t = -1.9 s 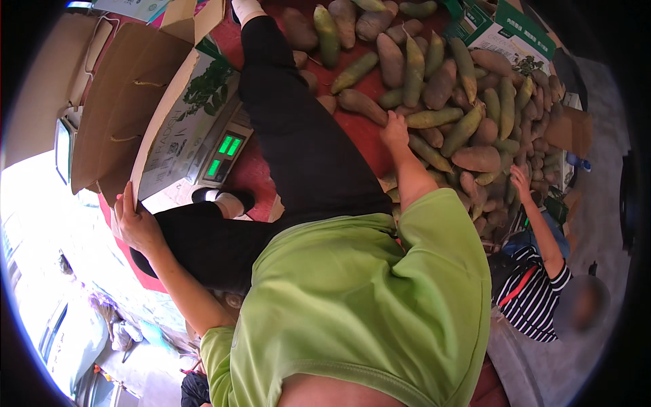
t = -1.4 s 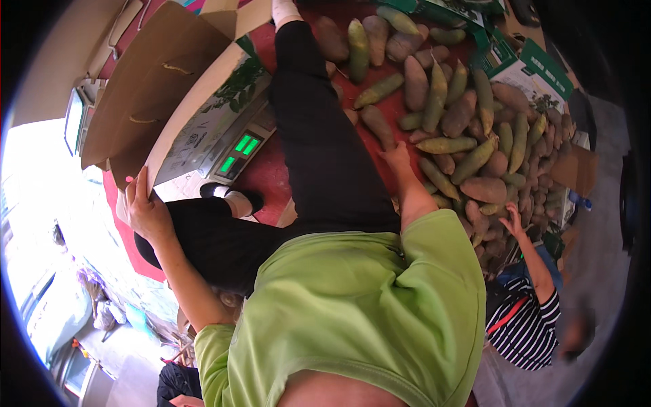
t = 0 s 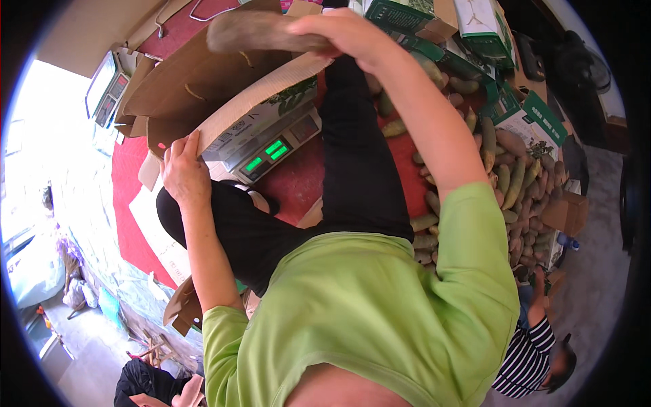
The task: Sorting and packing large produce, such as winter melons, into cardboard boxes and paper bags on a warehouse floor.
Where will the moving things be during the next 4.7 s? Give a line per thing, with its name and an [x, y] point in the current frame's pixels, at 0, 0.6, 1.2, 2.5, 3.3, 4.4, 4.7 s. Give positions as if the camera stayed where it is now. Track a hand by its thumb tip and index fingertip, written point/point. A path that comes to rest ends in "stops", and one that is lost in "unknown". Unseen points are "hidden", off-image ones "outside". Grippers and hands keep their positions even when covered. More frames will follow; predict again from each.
green melon: hidden hidden [421, 221] [437, 147] [251, 65] hidden hidden
left hand: [192, 153]/[196, 131] [187, 157]/[195, 130] [179, 152]/[186, 130] [190, 157]/[193, 133] [192, 159]/[196, 135] [181, 149]/[186, 129] [181, 155]/[188, 131]
right hand: [294, 28]/[303, 39] [396, 68]/[393, 59] [402, 237]/[405, 225] [447, 147]/[454, 138] [256, 61]/[261, 44] [401, 245]/[399, 233] [403, 248]/[401, 237]

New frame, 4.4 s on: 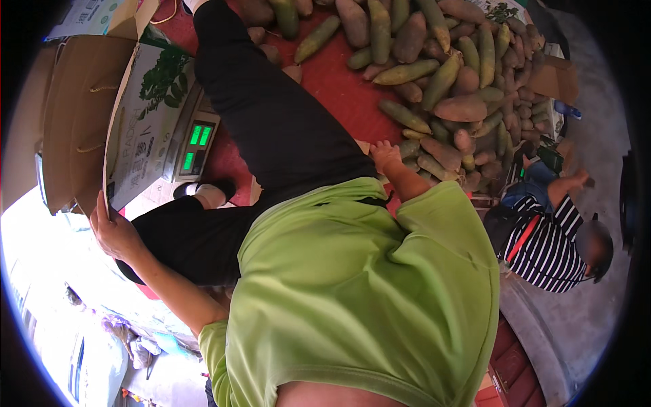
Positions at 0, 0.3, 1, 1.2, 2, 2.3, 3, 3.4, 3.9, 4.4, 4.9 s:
yellow-green melon: hidden hidden hidden [384, 116] [220, 104] [120, 119] hidden hidden hidden [123, 121] [123, 121]
dark green melon: [405, 116] [405, 116] [405, 116] [405, 116] [405, 116] [405, 116] [405, 116] [405, 116] [394, 120] [390, 127] [392, 125]
right hand: [380, 163]/[374, 150] [385, 165]/[378, 153] [387, 147]/[384, 142] [384, 129]/[386, 114] unknown

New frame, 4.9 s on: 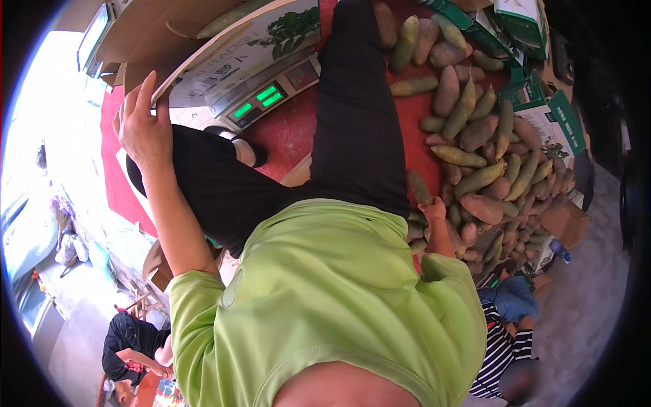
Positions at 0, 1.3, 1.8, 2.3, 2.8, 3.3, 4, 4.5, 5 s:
printed cardboard box with open flaps: [209, 46] [209, 46] [209, 46] [209, 46] [226, 32] [202, 34] [108, 140] [155, 199] [126, 205]
dark green melon: [420, 189] outside [266, 7] stops
left hand: [160, 94]/[155, 72] [162, 94]/[157, 84] [163, 97]/[155, 88] [100, 137]/[99, 130] [162, 115]/[160, 112] [139, 94]/[144, 91] [101, 196]/[106, 188] [151, 235]/[152, 231] [111, 238]/[107, 239]
right hand: [420, 207]/[430, 199] outside outside outside outside outside [154, 40]/[153, 46] [179, 128]/[177, 126] [236, 66]/[238, 63]

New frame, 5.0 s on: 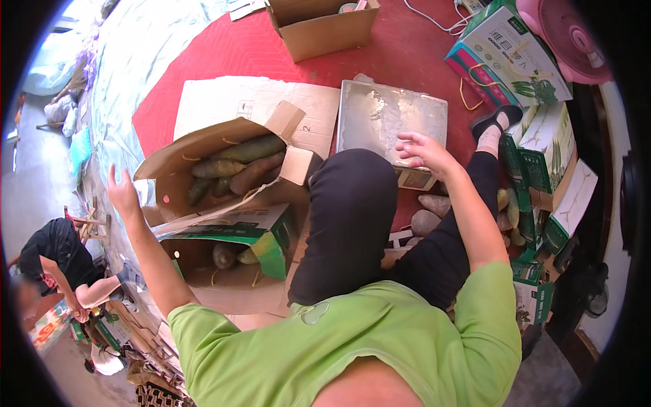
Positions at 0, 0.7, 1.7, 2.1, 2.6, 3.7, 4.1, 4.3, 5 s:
printed cardboard box with taped rim: [545, 151] [545, 151] [545, 151] [545, 151] [545, 151] [536, 138] [539, 146] [534, 150] [542, 176]
left hand: [121, 172]/[113, 167] [301, 117]/[303, 108] [280, 114]/[281, 104] [265, 126]/[265, 112] [434, 174]/[445, 159] [410, 180]/[413, 166] [410, 182]/[414, 167] [409, 182]/[414, 166] [413, 180]/[421, 163]
right hand: [399, 146]/[393, 137] [488, 202]/[486, 186] [487, 238]/[487, 228] [480, 233]/[480, 225] [497, 219]/[497, 214] [543, 179]/[540, 178] [557, 193]/[557, 189] [552, 199]/[551, 196] [560, 231]/[560, 226]

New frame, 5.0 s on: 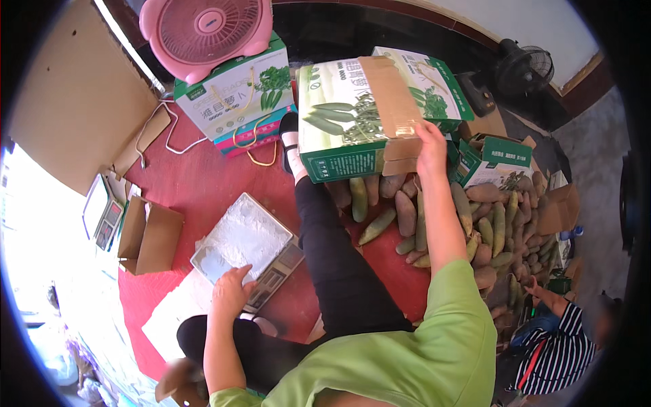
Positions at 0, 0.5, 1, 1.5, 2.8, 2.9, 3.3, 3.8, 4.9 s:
printed cardboard box with taped rim: [358, 117] [222, 165] [205, 250] [227, 257] [224, 244] stops
tapered yellow-green melon: [444, 256] [444, 256] [444, 256] [444, 256] [444, 256] [444, 256] [440, 256] [426, 268] [213, 251]
left hand: [254, 284]/[249, 268] [267, 303]/[267, 287] [265, 301]/[264, 283] [240, 304]/[233, 280] [217, 288]/[216, 281] [218, 287]/[217, 281] [224, 285]/[221, 277] [230, 284]/[225, 275] [232, 281]/[228, 270]
right hand: [418, 124]/[416, 119] [325, 180]/[319, 167] [260, 248]/[258, 243] [304, 228]/[300, 223] [424, 256]/[424, 263] [426, 253]/[424, 259] [426, 251]/[426, 256] [423, 267]/[417, 267] [234, 238]/[231, 227]

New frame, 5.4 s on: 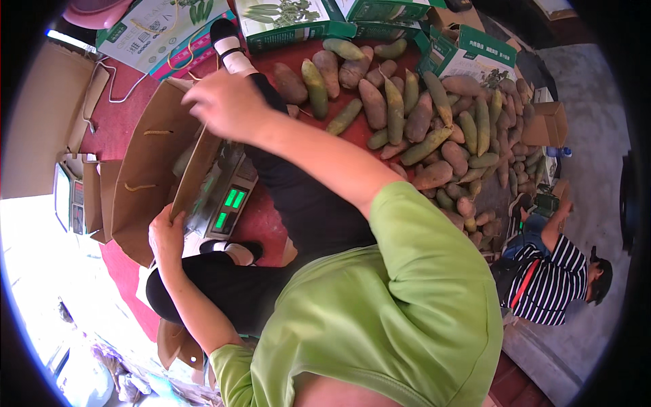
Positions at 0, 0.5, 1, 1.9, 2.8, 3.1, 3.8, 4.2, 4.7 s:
long green melon with stem: [395, 111] [393, 95] [392, 106] [269, 45] [152, 146] [166, 147] [198, 149] stops
slender green melon: [344, 117] [344, 117] [344, 117] [344, 117] [344, 117] [344, 117] [346, 119] [350, 127] [293, 74]
left hand: [181, 214]/[177, 203] [179, 218]/[177, 208] [180, 221]/[178, 211] [185, 220]/[180, 210] stops
right hand: [195, 111]/[191, 102] [387, 109]/[396, 97] [384, 125]/[403, 119] [288, 78]/[281, 36] [162, 170]/[155, 162] [302, 83]/[300, 77] [332, 131]/[350, 131] [348, 139]/[352, 136] [315, 97]/[317, 67]

